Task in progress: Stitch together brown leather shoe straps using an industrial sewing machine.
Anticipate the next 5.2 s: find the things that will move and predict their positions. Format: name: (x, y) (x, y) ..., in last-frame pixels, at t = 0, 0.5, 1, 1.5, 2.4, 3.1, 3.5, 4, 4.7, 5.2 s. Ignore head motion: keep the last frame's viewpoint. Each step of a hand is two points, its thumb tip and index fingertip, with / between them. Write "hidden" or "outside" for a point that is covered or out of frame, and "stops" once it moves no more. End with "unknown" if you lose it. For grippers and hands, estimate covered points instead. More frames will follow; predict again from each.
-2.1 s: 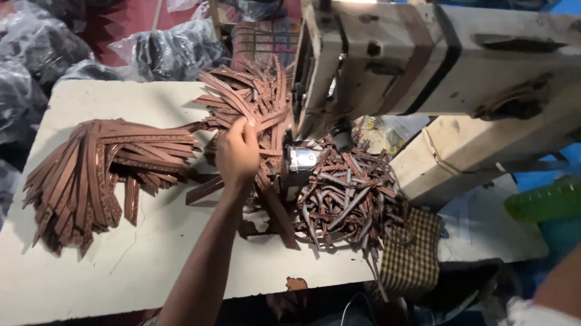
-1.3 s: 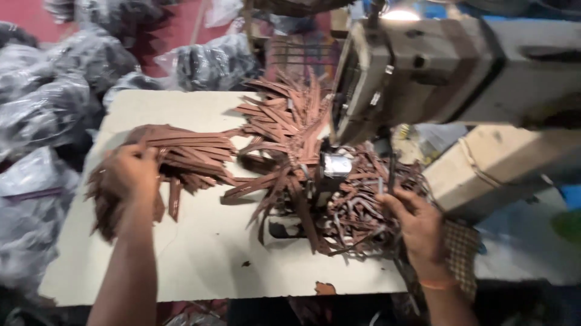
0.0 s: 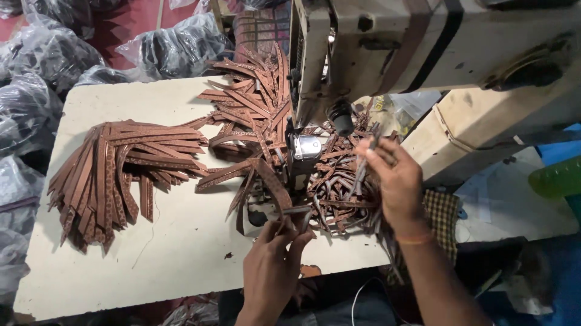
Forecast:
V-shaped brown leather strap: (275, 192) (283, 204) (255, 228) (321, 229) (313, 230) (294, 211) (306, 239) (321, 251) stops
thin brown leather strip: (365, 163) (321, 206) (346, 235) (326, 252) (315, 236) (301, 231) (315, 232) (318, 233) (316, 235) (313, 236)
left hand: (310, 236)/(302, 237) (317, 243)/(310, 243) (249, 241)/(232, 210) (317, 235)/(315, 228) (311, 235)/(309, 220) (288, 215)/(288, 208) (309, 235)/(313, 220) (317, 252)/(320, 236) (314, 259)/(316, 235) (314, 257)/(312, 231)
right hand: (369, 156)/(374, 141) (321, 213)/(312, 206) (345, 211)/(331, 194) (324, 236)/(315, 225) (322, 241)/(312, 237) (315, 260)/(310, 249) (323, 249)/(318, 239) (321, 235)/(319, 227) (319, 235)/(321, 220) (317, 234)/(313, 214)

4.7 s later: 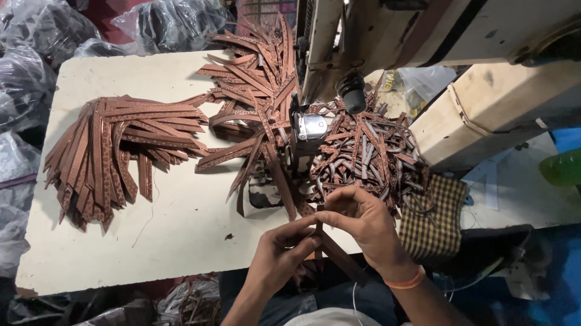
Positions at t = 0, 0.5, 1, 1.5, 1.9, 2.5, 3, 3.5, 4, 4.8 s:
V-shaped brown leather strap: (325, 239) (324, 238) (324, 238) (324, 236) (328, 237) (327, 235) (311, 214) (319, 171) (306, 152) (306, 145)
thin brown leather strip: (320, 219) (317, 220) (317, 219) (318, 216) (322, 211) (321, 209) (303, 191) (317, 145) (301, 137) (300, 132)
left hand: (316, 243)/(318, 220) (316, 242)/(315, 215) (316, 242)/(317, 216) (312, 232)/(312, 235) (324, 241)/(320, 233) (323, 240)/(317, 232) (307, 217)/(298, 209) (314, 167)/(295, 154) (306, 147)/(296, 141) (300, 142)/(295, 137)
right hand: (322, 219)/(325, 204) (320, 218)/(317, 197) (321, 216)/(319, 200) (319, 206)/(321, 184) (325, 195)/(329, 171) (325, 196)/(328, 174) (320, 220)/(313, 211) (318, 197)/(325, 164) (305, 173)/(306, 145) (309, 161)/(306, 136)

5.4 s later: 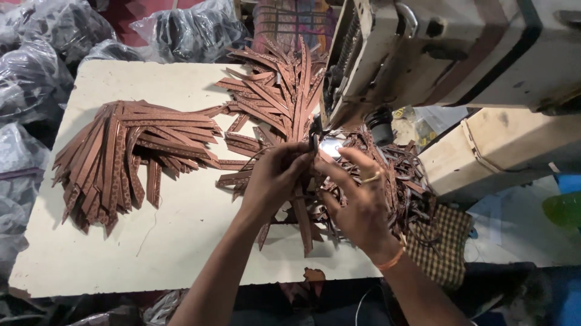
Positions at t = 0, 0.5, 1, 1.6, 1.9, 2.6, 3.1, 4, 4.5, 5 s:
V-shaped brown leather strap: (318, 159) (316, 161) (314, 147) (311, 143) (295, 148) (305, 145) (304, 140) (304, 176) (299, 175) (297, 167)
thin brown leather strip: (316, 145) (314, 148) (315, 149) (314, 159) (324, 149) (324, 146) (323, 140) (324, 133) (320, 131) hidden
left hand: (315, 157)/(316, 150) (319, 160)/(314, 150) (319, 157)/(307, 137) (313, 158)/(309, 136) (313, 172)/(303, 171) (299, 143)/(303, 156) (296, 146)/(303, 145) (316, 155)/(308, 141) (306, 136)/(312, 153) (283, 118)/(271, 109)
right hand: (323, 180)/(318, 158) (321, 178)/(312, 184) (326, 159)/(319, 153) (329, 157)/(320, 148) (315, 183)/(315, 167) (324, 174)/(311, 165) (331, 166)/(315, 158) (362, 162)/(341, 141) unknown

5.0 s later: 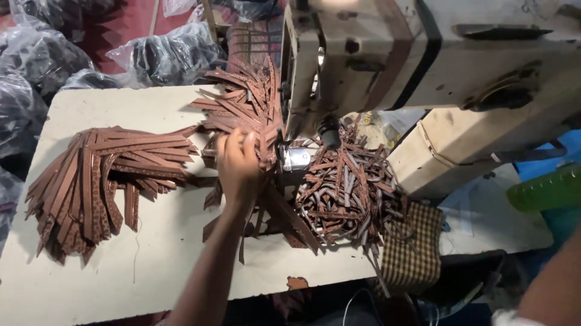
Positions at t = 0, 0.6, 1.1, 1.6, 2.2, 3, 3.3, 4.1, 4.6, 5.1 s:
V-shaped brown leather strap: (268, 186) (248, 185) stops
V-shaped brown leather strap: (93, 148) (93, 148) (87, 164) (270, 237) (306, 247) (300, 244) (300, 244) (290, 233) (309, 261) (310, 269)
thin brown leather strip: hidden hidden (331, 230) (305, 248) (306, 247) (299, 242) (300, 243) (293, 234) (308, 240) (308, 246)
left hand: (257, 139)/(246, 131) (232, 195)/(232, 185) (100, 158)/(92, 166) (259, 238)/(264, 222) (302, 251)/(303, 238) (295, 242)/(296, 229) (296, 242)/(296, 226) (287, 235)/(290, 222) (300, 260)/(306, 240) (306, 263)/(308, 248)
right hand: (575, 147)/(571, 143) (350, 182)/(341, 174) (333, 218)/(334, 200) (305, 253)/(303, 228) (311, 257)/(303, 239) (307, 257)/(304, 242) (309, 257)/(304, 243) (312, 279)/(304, 269) (312, 240)/(311, 232) (308, 241)/(308, 234)

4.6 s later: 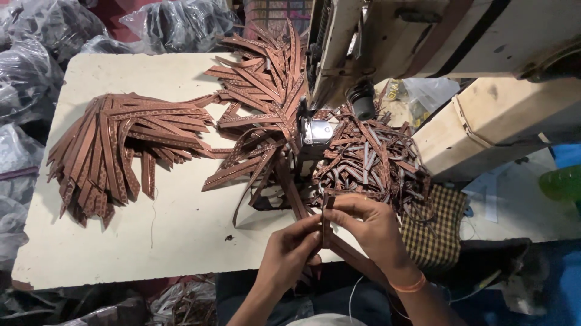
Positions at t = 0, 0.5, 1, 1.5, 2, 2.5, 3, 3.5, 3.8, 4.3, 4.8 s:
V-shaped brown leather strap: (330, 238) (330, 246) (329, 247) (330, 241) (331, 237) (327, 237) (318, 192) (306, 158) (304, 154) stops
thin brown leather strip: (326, 217) (325, 223) (325, 224) (326, 221) (328, 216) (324, 215) (319, 168) (309, 144) (305, 142) (304, 139) (306, 137)
left hand: (316, 237)/(323, 218) (323, 241)/(324, 226) (322, 241)/(326, 229) (318, 236)/(323, 236) (320, 239)/(322, 236) (321, 238)/(316, 233) (314, 199)/(310, 188) (306, 164)/(297, 154) (308, 157)/(298, 150) (308, 152)/(299, 146) (307, 152)/(299, 144)
right hand: (330, 218)/(329, 210) (327, 219)/(326, 212) (326, 221)/(326, 198) (326, 213)/(325, 194) (328, 205)/(330, 184) (325, 205)/(327, 186) (327, 214)/(325, 192) (315, 192)/(320, 160) (310, 179)/(314, 154) (311, 169)/(310, 147) (314, 168)/(310, 146)

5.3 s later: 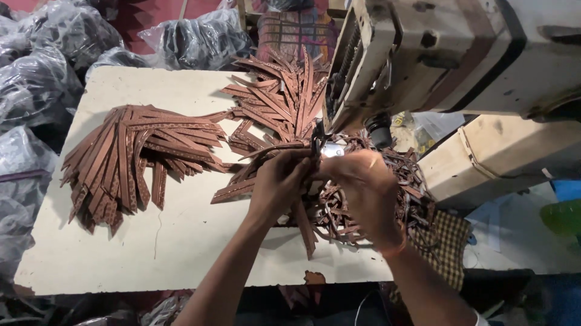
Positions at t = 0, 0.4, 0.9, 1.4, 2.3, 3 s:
V-shaped brown leather strap: (318, 165) (325, 164) (318, 151) (318, 147) (310, 149) (316, 162)
thin brown leather strip: (320, 150) (320, 149) (319, 172) (319, 171) (337, 146) (334, 142)
left hand: (316, 162)/(317, 153) (323, 165)/(314, 152) (315, 164)/(308, 139) (324, 163)/(316, 138) (312, 150)/(307, 150) (320, 178)/(310, 164)
right hand: (325, 166)/(327, 160) (321, 190)/(317, 186) (330, 164)/(322, 154) (334, 163)/(323, 153) (332, 171)/(321, 159) (344, 165)/(320, 156)

